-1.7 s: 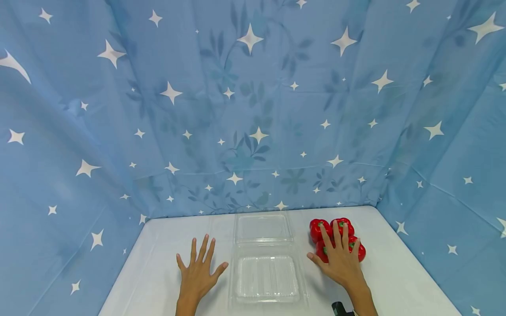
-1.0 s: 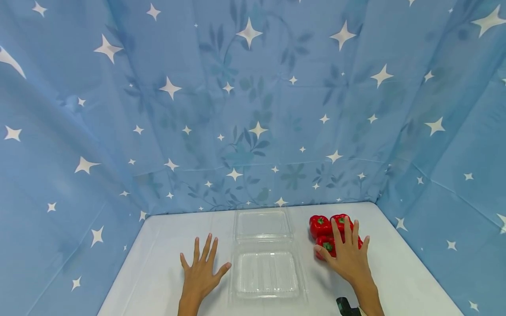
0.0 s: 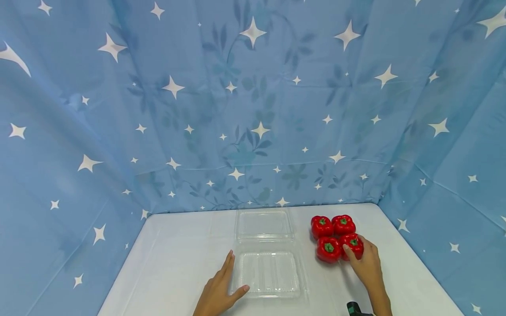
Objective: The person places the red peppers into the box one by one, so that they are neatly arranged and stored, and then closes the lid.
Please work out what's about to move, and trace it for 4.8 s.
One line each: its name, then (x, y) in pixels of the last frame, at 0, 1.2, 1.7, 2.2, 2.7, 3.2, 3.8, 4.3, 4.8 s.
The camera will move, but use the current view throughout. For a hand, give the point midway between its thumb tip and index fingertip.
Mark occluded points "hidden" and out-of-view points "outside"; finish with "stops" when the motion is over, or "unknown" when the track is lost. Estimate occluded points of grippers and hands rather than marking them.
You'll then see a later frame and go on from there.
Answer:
red bell pepper: (352, 247) (356, 247) (358, 249) (364, 246) (360, 238) (337, 233) (308, 233) (290, 239) (276, 243)
right hand: (358, 244) (364, 247) (366, 248) (374, 245) (366, 237) (344, 234) (312, 232) (293, 238) (279, 242)

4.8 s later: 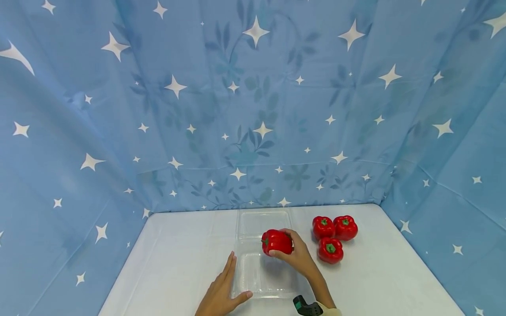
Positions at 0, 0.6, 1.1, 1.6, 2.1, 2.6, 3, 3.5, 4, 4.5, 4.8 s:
red bell pepper: (277, 243) (263, 254) (255, 257) stops
right hand: (280, 242) (265, 254) (257, 256) (259, 254) (262, 255) (262, 255) (263, 254) (264, 253) (274, 247) (302, 235) (322, 236)

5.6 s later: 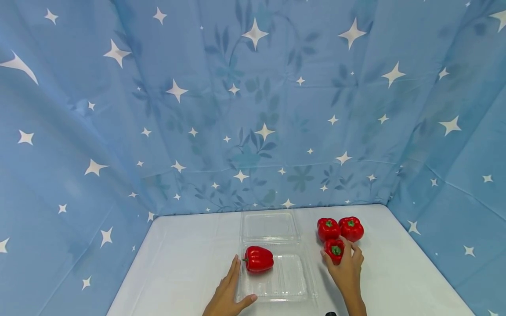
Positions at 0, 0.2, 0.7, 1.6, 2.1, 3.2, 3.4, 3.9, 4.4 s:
red bell pepper: (335, 251) (335, 251) (336, 251) (337, 253) (338, 253) (321, 242) (320, 243) (311, 242) (304, 244)
right hand: (337, 248) (338, 250) (340, 250) (342, 253) (343, 254) (325, 240) (323, 239) (315, 240) (309, 240)

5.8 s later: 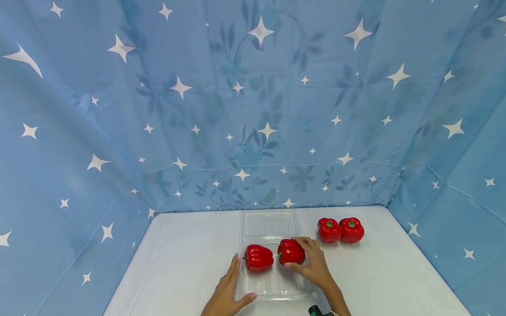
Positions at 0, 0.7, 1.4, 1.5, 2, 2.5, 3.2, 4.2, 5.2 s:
right hand: (292, 252) (290, 256) (288, 256) (288, 257) (289, 257) (289, 257) (289, 255) (310, 241) (338, 234)

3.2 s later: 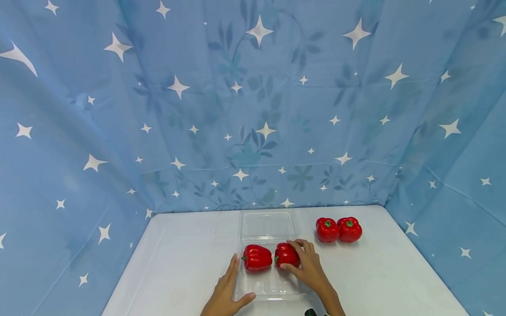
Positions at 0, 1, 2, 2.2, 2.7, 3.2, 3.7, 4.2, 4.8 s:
right hand: (288, 255) (309, 241) (336, 233) (335, 233) (334, 232) (328, 233) (328, 237) (328, 233) (332, 228)

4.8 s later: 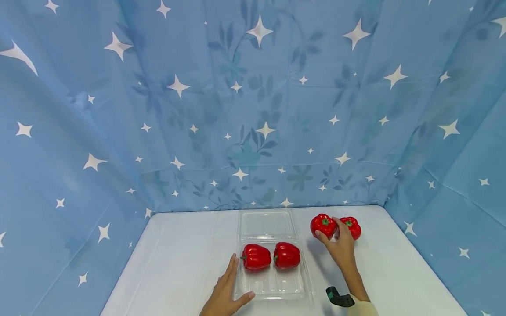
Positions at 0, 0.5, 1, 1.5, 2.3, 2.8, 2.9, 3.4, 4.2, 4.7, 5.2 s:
red bell pepper: (323, 226) (321, 229) (316, 232) (311, 234) (302, 241) (288, 249) (286, 252) (278, 259) (266, 273) (263, 276) (262, 278)
right hand: (331, 227) (327, 225) (322, 227) (317, 229) (308, 236) (293, 246) (290, 249) (281, 254) (266, 271) (262, 275) (260, 276)

